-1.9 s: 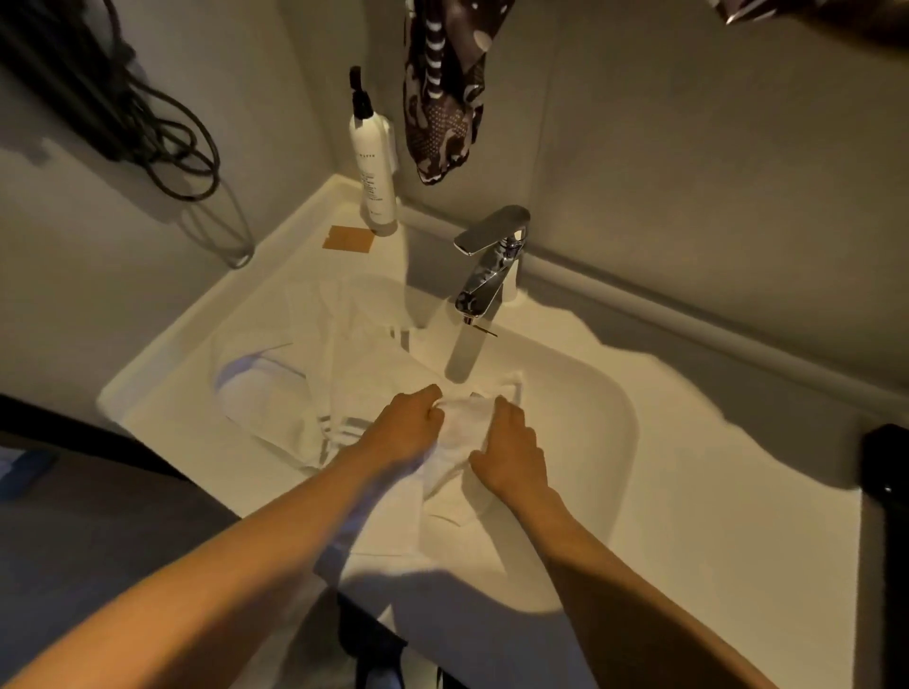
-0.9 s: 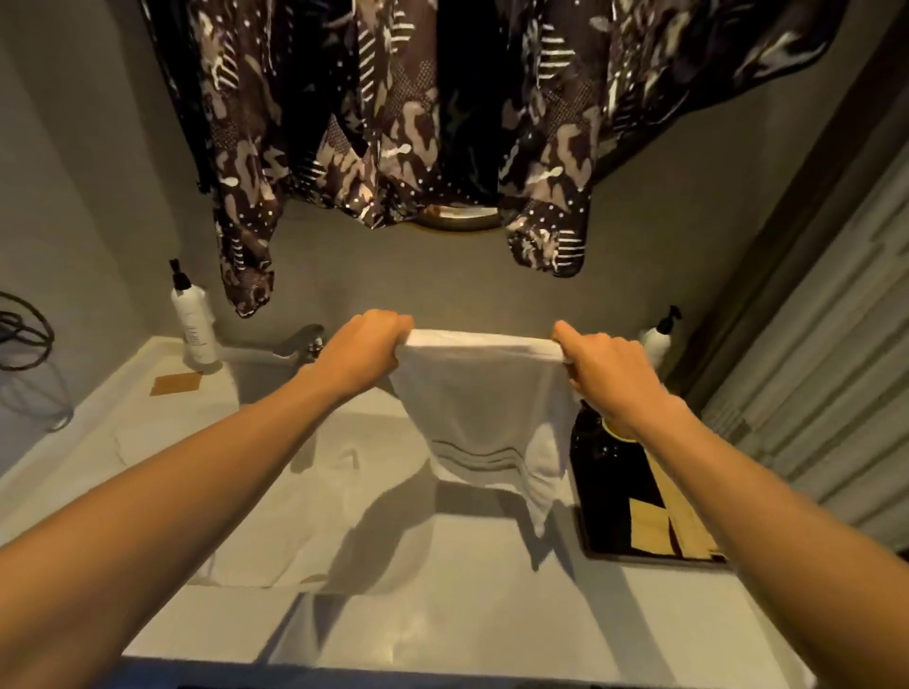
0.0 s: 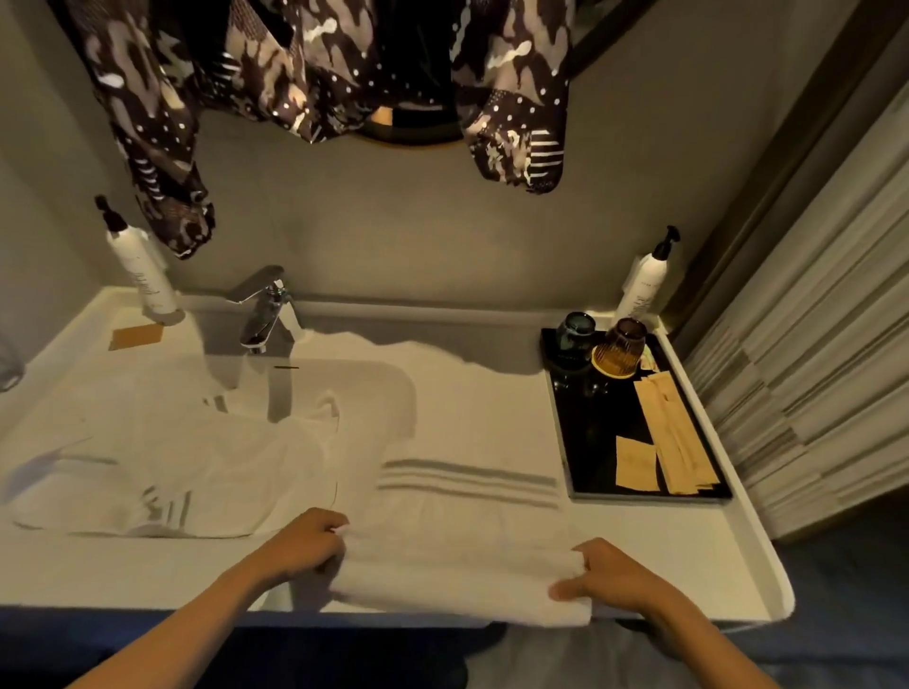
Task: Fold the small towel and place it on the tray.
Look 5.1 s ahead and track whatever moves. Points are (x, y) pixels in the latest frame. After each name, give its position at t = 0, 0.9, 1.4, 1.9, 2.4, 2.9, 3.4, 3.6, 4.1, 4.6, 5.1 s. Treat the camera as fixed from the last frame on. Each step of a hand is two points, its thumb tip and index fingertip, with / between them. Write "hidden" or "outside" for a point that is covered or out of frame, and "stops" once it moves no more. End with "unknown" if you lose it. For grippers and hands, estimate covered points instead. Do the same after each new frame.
small white striped towel: (462, 540) (480, 537) (481, 531) (494, 538) (490, 541) (506, 537) (475, 495) (477, 496) (510, 509) (595, 437) (598, 391)
left hand: (331, 554)/(331, 551) (455, 548)/(466, 518) (437, 491)/(454, 508) (473, 558)/(481, 548) (516, 462)/(507, 448) (496, 465)/(498, 465) (469, 467)/(488, 485) (459, 481)/(440, 460) (475, 491)/(473, 482) (578, 412)/(551, 415) (593, 409)/(595, 386)
right hand: (551, 593)/(569, 587) (540, 521)/(547, 506) (486, 479)/(499, 489) (517, 496)/(545, 500) (511, 517)/(519, 505) (529, 504)/(547, 517) (479, 536)/(481, 508) (475, 527)/(483, 527) (537, 516)/(542, 500) (645, 433)/(641, 432) (622, 404)/(613, 384)

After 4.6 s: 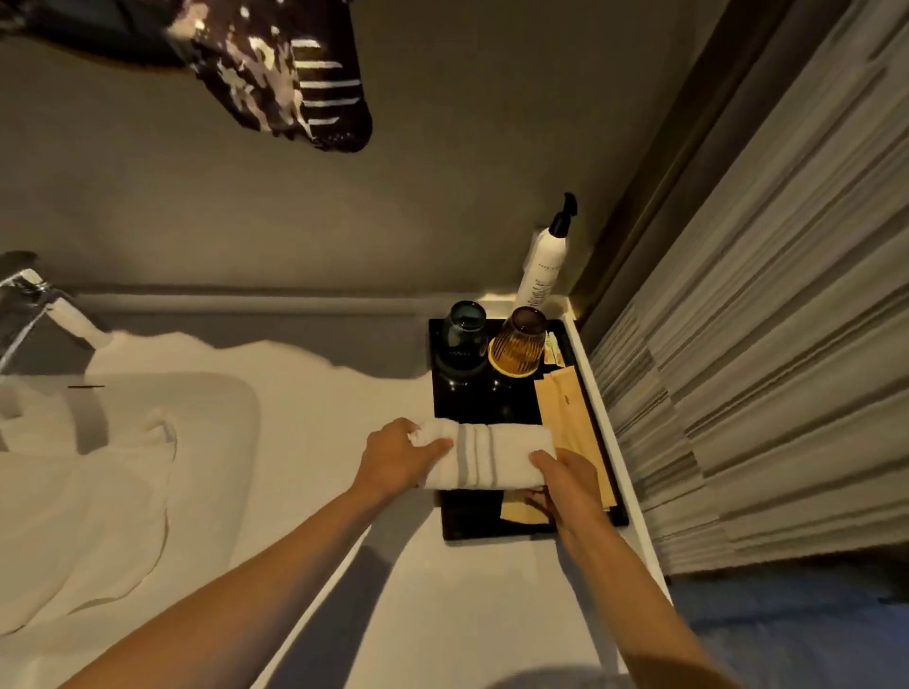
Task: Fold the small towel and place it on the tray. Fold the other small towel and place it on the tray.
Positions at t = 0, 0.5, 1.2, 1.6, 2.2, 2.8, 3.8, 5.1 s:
small white striped towel: (483, 455) (494, 393) (500, 381) stops
small white striped towel: (85, 519) (85, 519) (85, 519) (85, 519) (79, 547) (328, 503) (346, 555) (330, 559)
left hand: (450, 439)/(423, 439) (477, 425)/(483, 394) (217, 459)/(219, 452) (0, 581)/outside outside (229, 586)/(227, 552) (311, 517)/(298, 506) outside/(216, 655)
right hand: (531, 457)/(529, 454) (512, 416)/(505, 390) (276, 418)/(274, 393) (95, 558)/(109, 556) (6, 529)/(60, 515) (320, 588)/(345, 567) (380, 560)/(389, 552) (396, 675)/(387, 661)

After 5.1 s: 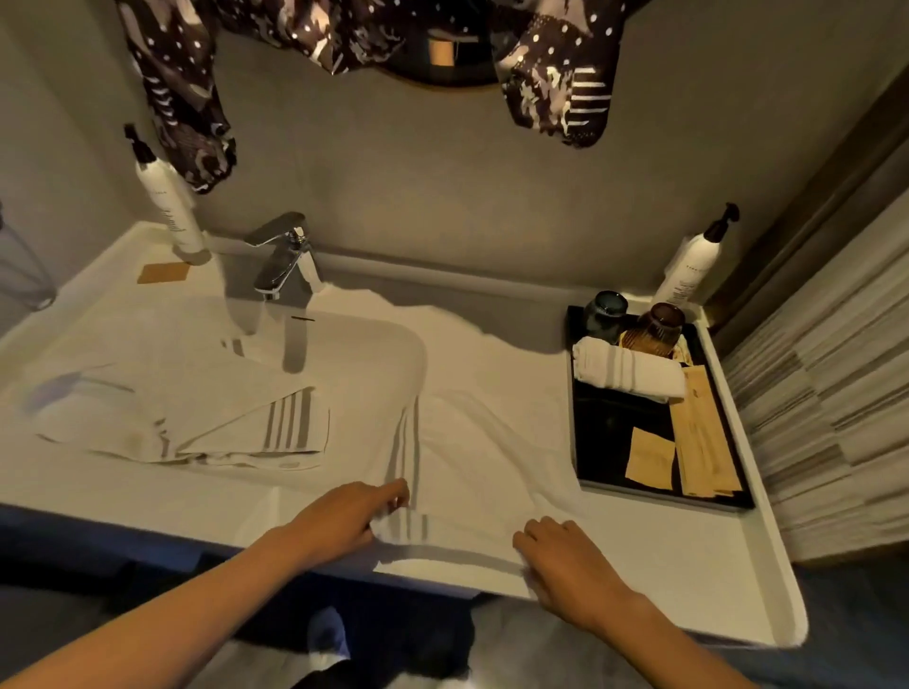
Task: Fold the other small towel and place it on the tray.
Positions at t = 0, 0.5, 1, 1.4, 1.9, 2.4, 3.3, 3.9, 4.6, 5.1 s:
small white striped towel: (469, 483) (451, 526) (478, 497) (457, 491) (447, 494) (477, 496) (481, 501) (494, 505) (457, 499) (483, 490)
left hand: (387, 532)/(402, 513) (343, 527)/(347, 523) (424, 482)/(429, 469) (425, 509)/(444, 479) (418, 519)/(443, 481) (452, 526)/(475, 495) (454, 486)/(457, 455) (464, 486)/(476, 493) (440, 467)/(426, 431) (454, 458)/(451, 462)
right hand: (532, 572)/(524, 560) (517, 538)/(531, 548) (561, 502)/(567, 513) (520, 490)/(528, 482) (504, 499)/(509, 497) (557, 509)/(564, 491) (513, 497)/(502, 488) (530, 506)/(542, 509) (471, 511)/(499, 490) (514, 496)/(522, 487)

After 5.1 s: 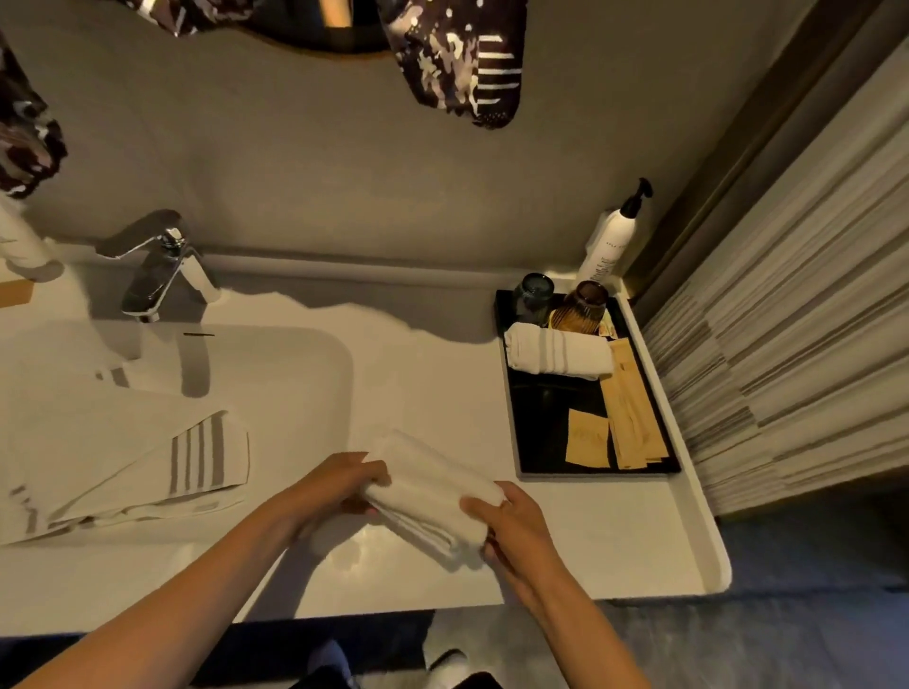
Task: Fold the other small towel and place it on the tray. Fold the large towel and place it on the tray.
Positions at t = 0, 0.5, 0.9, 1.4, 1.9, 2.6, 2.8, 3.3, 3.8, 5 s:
small white striped towel: (430, 496) (574, 409) (580, 396) stops
large white striped towel: (114, 448) (114, 448) (114, 448) (114, 448) (114, 448) (114, 448) (131, 451) (148, 427) (337, 340) (560, 276)
left hand: (394, 480)/(391, 483) (551, 406)/(519, 395) (552, 425)/(570, 403) (555, 420)/(557, 402) (378, 386)/(379, 366) (73, 476)/(89, 452) (71, 439)/(67, 437) outside (135, 239)/(144, 218) (343, 279)/(392, 260)
right hand: (462, 508)/(469, 495) (613, 400)/(623, 389) (606, 413)/(599, 395) (599, 404)/(589, 388) (434, 356)/(423, 343) (169, 471)/(175, 475) (173, 465)/(178, 465) (64, 388)/(87, 393) (360, 238)/(408, 240) (830, 305)/(814, 261)

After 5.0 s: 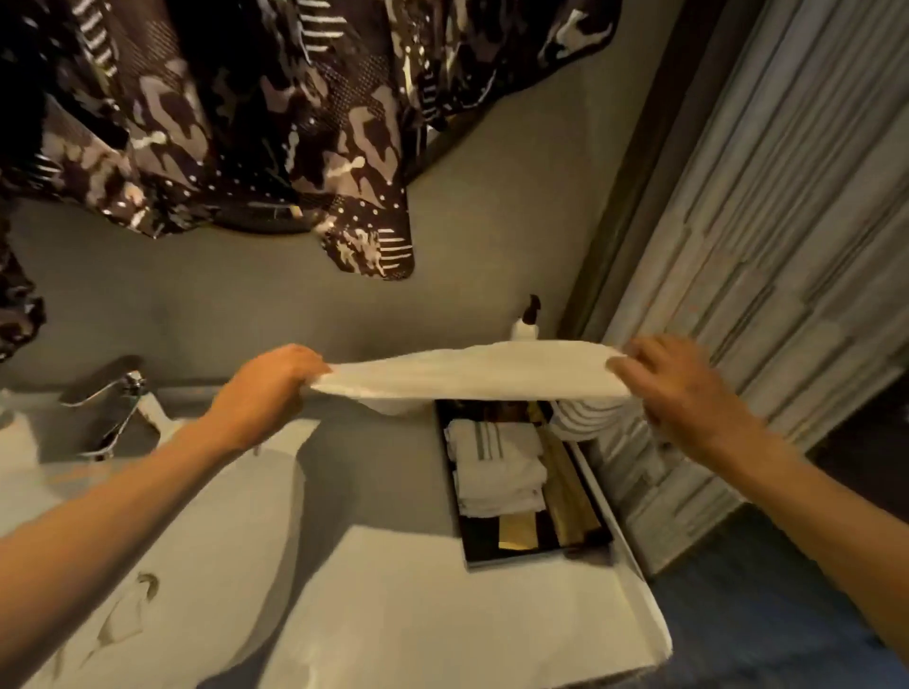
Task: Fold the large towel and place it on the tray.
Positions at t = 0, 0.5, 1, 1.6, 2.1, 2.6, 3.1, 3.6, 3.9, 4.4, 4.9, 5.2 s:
large white striped towel: (476, 376) (452, 531) (439, 533) (447, 530) (465, 544) (417, 549) (431, 552) (428, 568) (417, 569) (432, 576) (418, 574) (416, 570)
left hand: (283, 402)/(324, 382) (494, 589)/(488, 584) (638, 556)/(619, 572) (610, 521)/(624, 526) (646, 509)/(627, 503) (289, 587)/(271, 577) (371, 438)/(370, 443) (379, 427)/(376, 423) (471, 420)/(472, 427) (493, 414)/(489, 417) (435, 522)/(439, 511) (426, 643)/(407, 593)
right hand: (647, 385)/(626, 355) (579, 574)/(573, 568) (598, 484)/(594, 487) (582, 436)/(579, 441) (528, 376)/(530, 378) (332, 476)/(341, 488) (385, 519)/(372, 515) (377, 509)/(370, 503) (391, 532)/(392, 528) (495, 513)/(501, 519) (483, 518)/(488, 522) (502, 526)/(501, 520)

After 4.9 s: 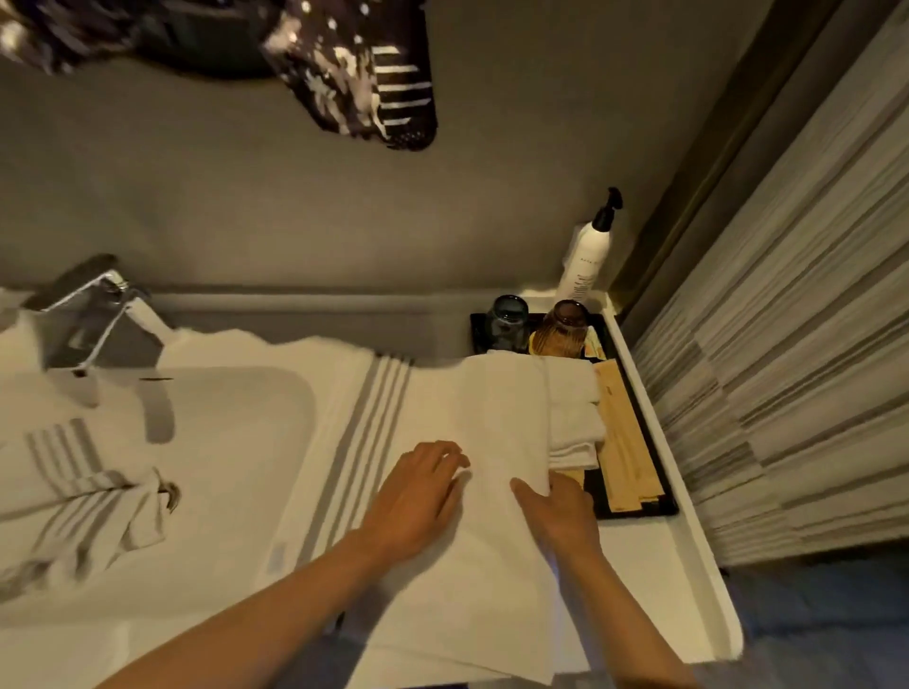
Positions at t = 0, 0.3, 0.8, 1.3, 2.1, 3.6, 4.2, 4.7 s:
large white striped towel: (440, 511) (443, 529) (442, 553) (354, 553) (349, 536) (348, 586) (339, 533) (341, 536)
left hand: (458, 479)/(464, 464) (439, 616)/(421, 553) (389, 573)/(409, 577) (326, 544)/(316, 572) (324, 632)/(322, 578) (296, 676)/(294, 665) (308, 507)/(318, 477) (323, 630)/(332, 545)
right hand: (516, 477)/(522, 479) (540, 492)/(538, 481) (488, 459)/(491, 468) (315, 492)/(319, 509) (347, 664)/(349, 618) (431, 651)/(407, 639) (377, 495)/(374, 466) (366, 610)/(376, 529)

